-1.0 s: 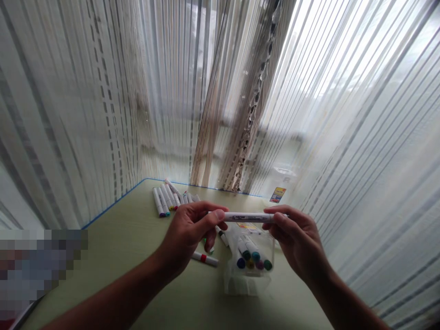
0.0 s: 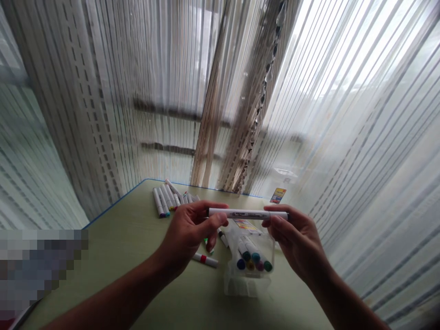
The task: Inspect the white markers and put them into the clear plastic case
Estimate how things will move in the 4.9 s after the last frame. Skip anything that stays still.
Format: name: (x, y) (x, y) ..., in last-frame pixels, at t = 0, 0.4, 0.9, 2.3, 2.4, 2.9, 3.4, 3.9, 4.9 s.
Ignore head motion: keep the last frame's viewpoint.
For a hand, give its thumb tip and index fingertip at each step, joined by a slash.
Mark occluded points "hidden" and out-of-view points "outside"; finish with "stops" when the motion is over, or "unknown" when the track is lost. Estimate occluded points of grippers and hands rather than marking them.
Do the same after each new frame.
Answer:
left hand: (227, 216)/(229, 210) (225, 212)/(228, 215) (226, 219)/(229, 212) (228, 215)/(229, 213) (225, 211)/(229, 213) (232, 223)/(229, 221) (233, 223)/(229, 215) (226, 211)/(230, 214) (228, 213)/(230, 209)
right hand: (271, 217)/(266, 210) (274, 213)/(266, 214) (275, 219)/(267, 210) (271, 217)/(265, 212) (272, 216)/(266, 212) (272, 221)/(269, 218) (266, 227)/(267, 215) (277, 216)/(268, 214) (276, 218)/(267, 215)

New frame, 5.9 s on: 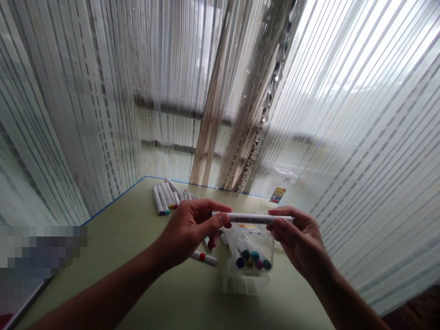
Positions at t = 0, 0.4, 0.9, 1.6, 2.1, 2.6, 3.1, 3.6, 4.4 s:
white marker with black lettering: (252, 218) (249, 216) (245, 219) (235, 203) (238, 212) (238, 212) (237, 211) (241, 212) (236, 214)
left hand: (231, 218)/(233, 215) (228, 217)/(230, 214) (226, 215)/(228, 216) (216, 202)/(221, 201) (219, 209)/(222, 206) (220, 213)/(222, 206) (218, 207)/(221, 205) (219, 213)/(223, 206) (212, 210)/(217, 208)
right hand: (272, 220)/(268, 215) (274, 220)/(265, 213) (269, 216)/(263, 217) (257, 199)/(248, 198) (260, 215)/(252, 208) (261, 214)/(253, 208) (260, 216)/(251, 210) (260, 220)/(253, 209) (262, 213)/(250, 210)

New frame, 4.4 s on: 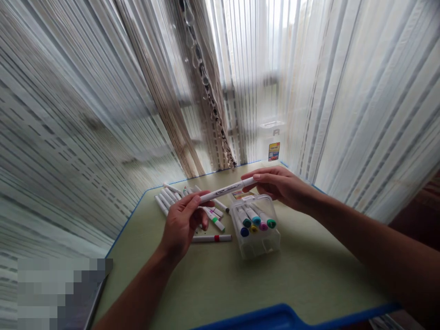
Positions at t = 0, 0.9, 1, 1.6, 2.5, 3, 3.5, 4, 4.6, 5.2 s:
left hand: (202, 197)/(209, 192) (198, 199)/(206, 192) (197, 199)/(205, 192) (216, 204)/(211, 203) (205, 200)/(210, 196) (216, 205)/(216, 201) (212, 205)/(215, 198) (211, 205)/(214, 198) (214, 204)/(215, 199) (213, 209)/(214, 198)
right hand: (252, 177)/(241, 180) (253, 178)/(241, 179) (253, 181)/(241, 180) (246, 192)/(245, 186) (245, 189)/(239, 187) (245, 191)/(244, 186) (248, 187)/(243, 187) (247, 191)/(243, 186) stops

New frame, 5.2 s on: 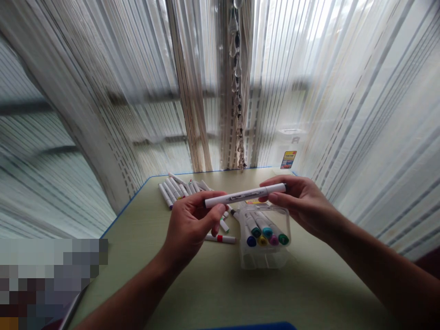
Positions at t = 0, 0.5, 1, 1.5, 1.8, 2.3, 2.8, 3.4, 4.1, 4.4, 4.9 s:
left hand: (226, 207)/(227, 196) (229, 203)/(228, 199) (222, 198)/(228, 195) (220, 198)/(226, 196) (231, 205)/(227, 201) (228, 200)/(228, 200) (230, 204)/(227, 201) (231, 204)/(228, 201) (227, 199)/(228, 197) (221, 196)/(227, 196) (229, 203)/(227, 199)
right hand: (267, 198)/(261, 188) (265, 200)/(264, 191) (269, 188)/(262, 187) (270, 187)/(260, 185) (264, 197)/(262, 189) (267, 191)/(261, 190) (265, 197)/(262, 190) (266, 195)/(261, 191) (266, 191)/(261, 190) (269, 190)/(262, 189) (266, 194)/(261, 190)

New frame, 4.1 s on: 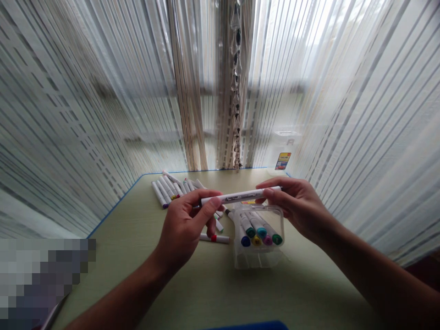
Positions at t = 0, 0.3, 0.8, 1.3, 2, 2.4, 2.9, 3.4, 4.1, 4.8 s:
left hand: (223, 199)/(224, 197) (216, 196)/(223, 196) (225, 203)/(223, 199) (226, 203)/(226, 197) (226, 204)/(226, 198) (223, 202)/(226, 198) (226, 205)/(225, 200) (223, 202)/(224, 199) (208, 194)/(218, 191) (228, 208)/(224, 200)
right hand: (262, 192)/(256, 190) (265, 190)/(258, 190) (261, 195)/(256, 191) (261, 195)/(257, 191) (261, 195)/(256, 191) (262, 193)/(256, 191) (260, 195)/(256, 192) (259, 197)/(255, 193) (271, 182)/(256, 183) (261, 195)/(259, 189)

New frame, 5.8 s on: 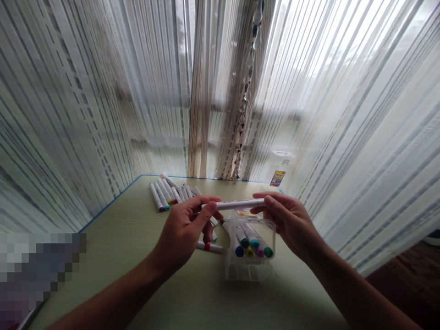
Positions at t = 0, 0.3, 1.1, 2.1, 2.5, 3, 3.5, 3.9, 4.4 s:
left hand: (219, 205)/(222, 202) (211, 199)/(219, 199) (227, 216)/(223, 212) (227, 216)/(225, 212) (212, 201)/(221, 200) (227, 214)/(224, 212) (213, 202)/(221, 200) (210, 201)/(220, 200) (227, 216)/(224, 211)
right hand: (264, 197)/(253, 197) (267, 194)/(253, 195) (257, 207)/(255, 204) (256, 208)/(254, 203) (268, 194)/(253, 194) (258, 204)/(254, 201) (266, 195)/(253, 195) (268, 194)/(254, 195) (257, 208)/(255, 202)

